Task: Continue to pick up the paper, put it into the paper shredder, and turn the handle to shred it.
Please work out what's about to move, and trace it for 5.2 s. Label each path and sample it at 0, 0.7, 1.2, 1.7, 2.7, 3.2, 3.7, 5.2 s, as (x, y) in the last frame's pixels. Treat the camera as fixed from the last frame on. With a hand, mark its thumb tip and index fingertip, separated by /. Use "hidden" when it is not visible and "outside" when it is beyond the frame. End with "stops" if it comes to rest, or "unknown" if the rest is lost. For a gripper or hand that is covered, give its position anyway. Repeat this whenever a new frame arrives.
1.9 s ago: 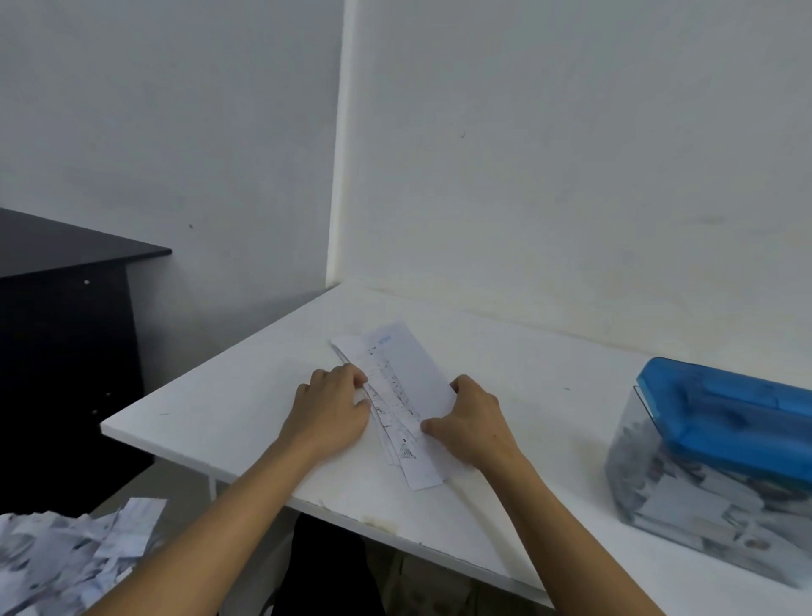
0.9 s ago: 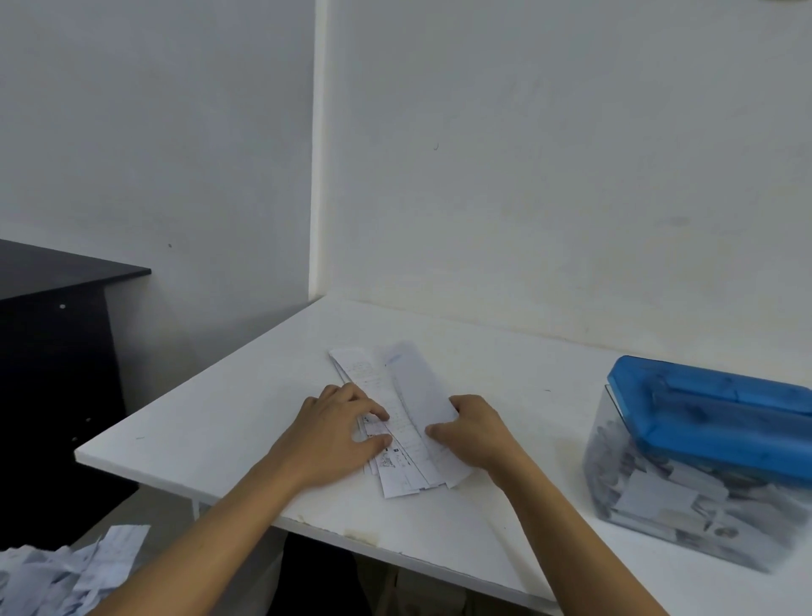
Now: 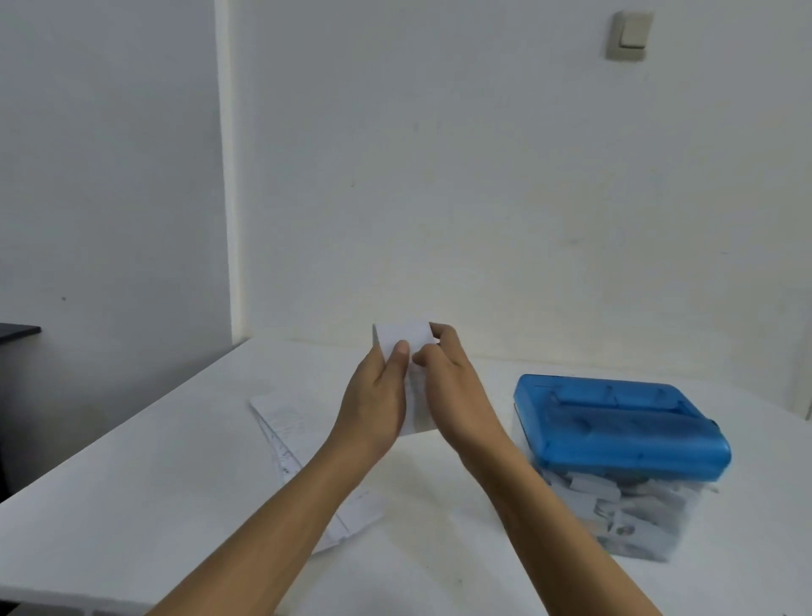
white paper strip: (409, 362) (609, 323) (645, 370) (641, 375) (640, 391) (644, 395) (649, 394) (656, 404)
left hand: (398, 336)/(421, 337) (612, 319)/(607, 295) (628, 385)/(627, 378) (667, 442)/(632, 385) (653, 409)/(616, 402) (643, 408)/(632, 412) (639, 410)/(641, 395) (737, 455)/(643, 399)
right hand: (424, 348)/(410, 327) (627, 349)/(618, 336) (660, 380)/(655, 373) (654, 388)/(648, 378) (658, 409)/(671, 432) (683, 415)/(669, 394) (671, 525)/(687, 490) (746, 447)/(778, 470)

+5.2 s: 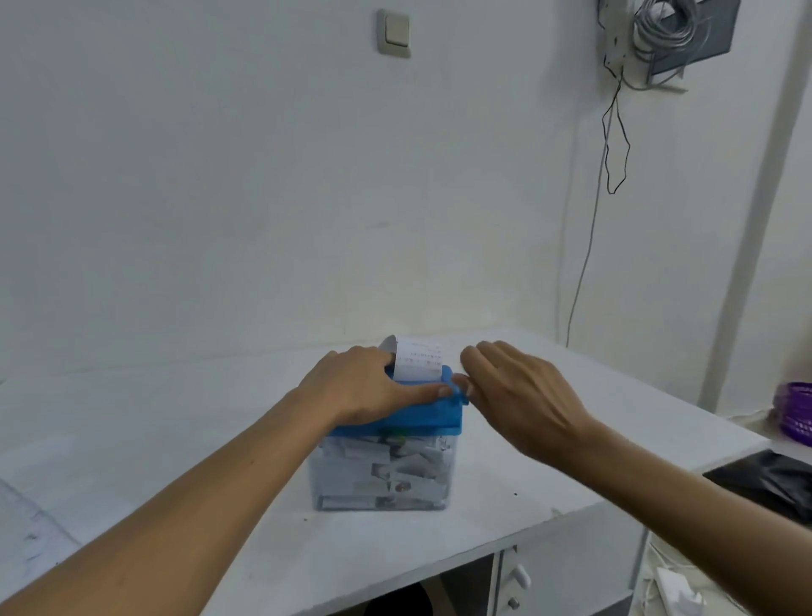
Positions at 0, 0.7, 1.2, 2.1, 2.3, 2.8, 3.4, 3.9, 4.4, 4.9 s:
blue shredder crank handle: (463, 391) (479, 395) (488, 421) (422, 315) (431, 352) (462, 424) (415, 326) (463, 372) (453, 331) (460, 334)
left hand: (455, 386)/(414, 355) (452, 408)/(406, 390) (451, 408)/(400, 393) (453, 405)/(410, 389) (452, 404)/(406, 381) (454, 400)/(406, 370) (455, 402)/(410, 379) (462, 403)/(411, 378) (465, 404)/(414, 382) (466, 410)/(417, 380)
right hand: (459, 378)/(479, 389) (454, 405)/(452, 416) (460, 443)/(451, 416) (452, 344)/(468, 348) (445, 380)/(454, 387) (460, 453)/(482, 462) (470, 323)/(483, 351) (475, 428)/(475, 425) (488, 378)/(511, 396) (472, 372)/(471, 366)

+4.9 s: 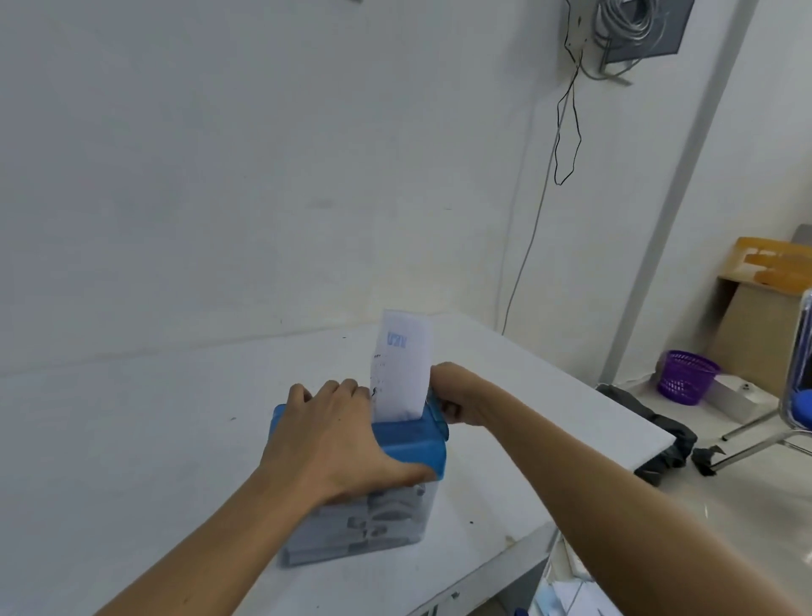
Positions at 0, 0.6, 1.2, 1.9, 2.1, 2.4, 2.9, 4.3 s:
blue shredder crank handle: (440, 406) (461, 446) (445, 421) (457, 431) (456, 395) (447, 411) (457, 475) (457, 465)
left hand: (434, 466)/(376, 420) (435, 464)/(374, 420) (436, 455)/(379, 408) (440, 457)/(375, 415) (445, 458)/(383, 416) (443, 457)/(383, 411) (448, 459)/(378, 399) (448, 455)/(379, 398)
right hand: (431, 396)/(431, 393) (453, 436)/(478, 472) (421, 407)/(424, 403) (459, 437)/(489, 461) (439, 354)/(465, 381) (411, 392)/(418, 398) (454, 462)/(462, 501) (457, 475)/(456, 491)

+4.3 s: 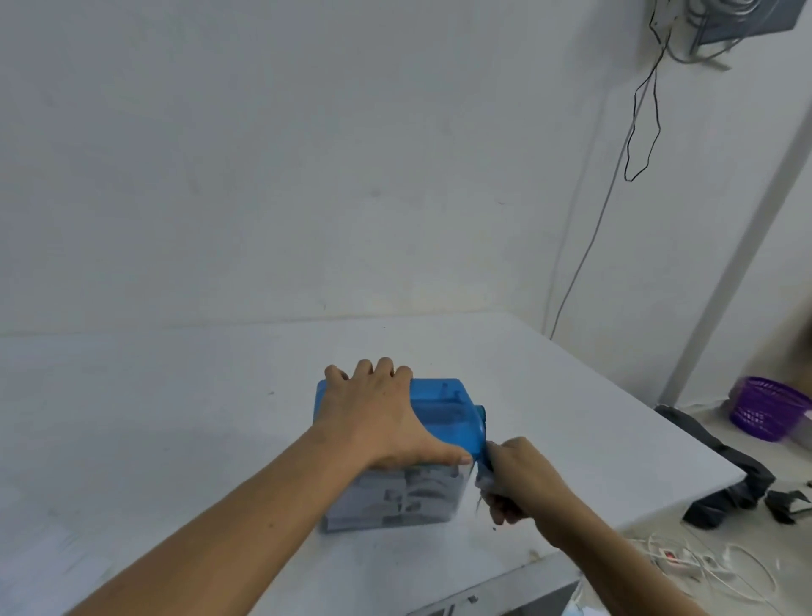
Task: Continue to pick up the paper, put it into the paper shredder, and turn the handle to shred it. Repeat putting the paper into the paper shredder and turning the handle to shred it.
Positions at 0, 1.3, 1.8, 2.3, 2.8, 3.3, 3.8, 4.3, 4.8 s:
white paper strip with handwriting: hidden hidden hidden (9, 562) outside (0, 502) (26, 481) (12, 458) (234, 377)
blue shredder crank handle: (485, 467) (488, 412) hidden hidden hidden hidden hidden hidden hidden
left hand: (473, 455)/(409, 389) (462, 385)/(423, 350) (347, 356)/(346, 332) outside outside outside outside (16, 442)/(61, 446) (212, 326)/(242, 320)
right hand: (483, 478)/(480, 494) (445, 344)/(438, 348) (370, 319)/(359, 325) (95, 450)/(96, 449) outside/(59, 520) (34, 537)/(77, 497) (47, 508)/(89, 484) outside/(41, 458) (277, 399)/(257, 418)

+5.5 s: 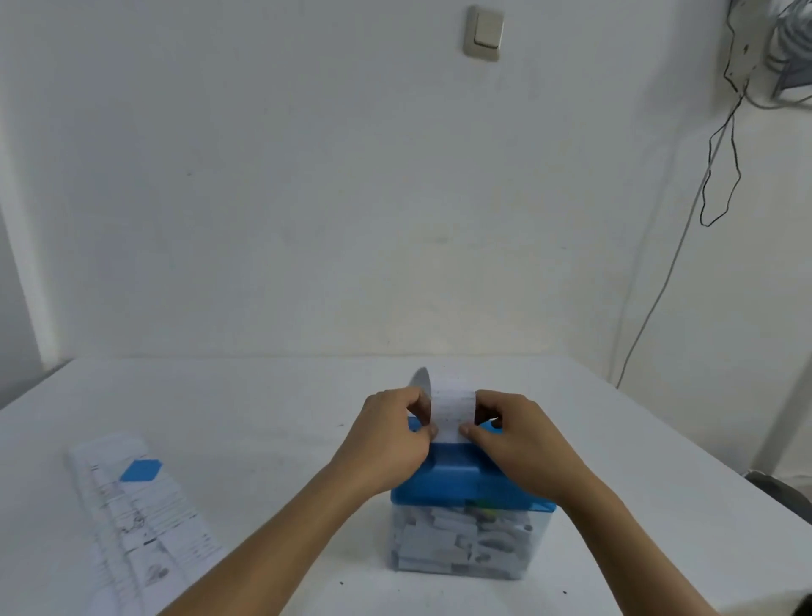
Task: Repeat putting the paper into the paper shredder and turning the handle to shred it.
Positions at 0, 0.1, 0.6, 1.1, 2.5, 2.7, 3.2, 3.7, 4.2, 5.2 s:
white paper strip with handwriting: (450, 406) (451, 405) (457, 413) (461, 414) (445, 411) (443, 414) (447, 417) (450, 418) (452, 419) (464, 425)
blue shredder crank handle: hidden hidden hidden hidden hidden hidden (559, 474) (558, 500) (571, 463) (576, 537)
left hand: (433, 420)/(435, 420) (432, 422)/(431, 423) (464, 424)/(448, 408) (451, 429)/(447, 422) (465, 426)/(453, 404) (448, 426)/(449, 410) (446, 430)/(453, 411) (448, 422)/(450, 408) (450, 426)/(455, 408) (463, 430)/(474, 425)
right hand: (462, 422)/(459, 428) (461, 424)/(462, 433) (462, 426)/(464, 433) (592, 530)/(548, 447) (461, 425)/(469, 434) (490, 419)/(478, 414) (521, 526)/(509, 488) (535, 521)/(549, 519) (575, 480)/(597, 466) (498, 404)/(497, 408)

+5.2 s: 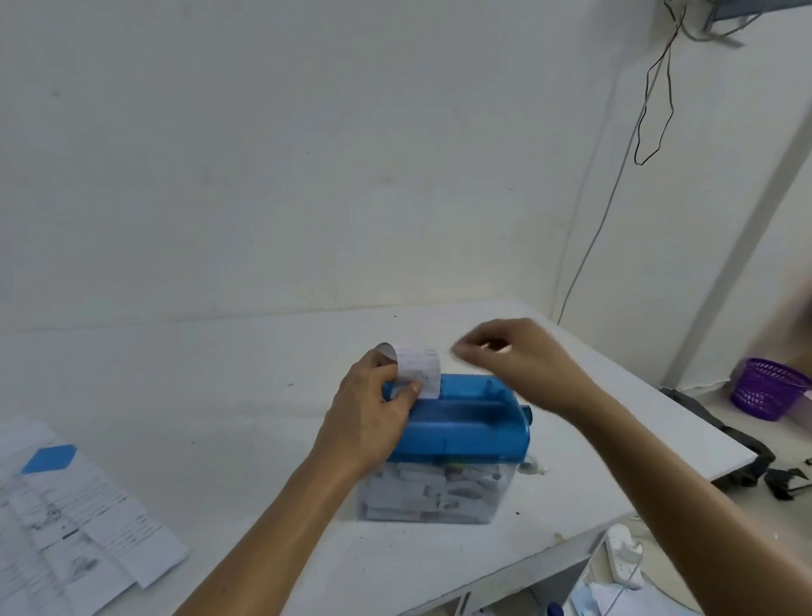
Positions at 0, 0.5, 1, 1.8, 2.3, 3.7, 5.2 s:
white paper strip with handwriting: (417, 371) (421, 367) (423, 369) (427, 370) (425, 371) (439, 378) (439, 378)
blue shredder crank handle: (529, 462) (529, 462) (529, 462) (528, 440) (535, 449) (564, 436) (565, 416)
left hand: (417, 376)/(428, 370) (411, 375)/(412, 368) (403, 381)/(401, 387) (412, 376)/(411, 382) (467, 411)/(416, 361) (479, 434)/(427, 383) (494, 434)/(447, 372)
right hand: (452, 347)/(451, 351) (434, 379)/(442, 385) (432, 385)/(447, 394) (499, 483)/(496, 449) (520, 500)/(545, 490) (549, 412)/(572, 458) (525, 380)/(537, 389)

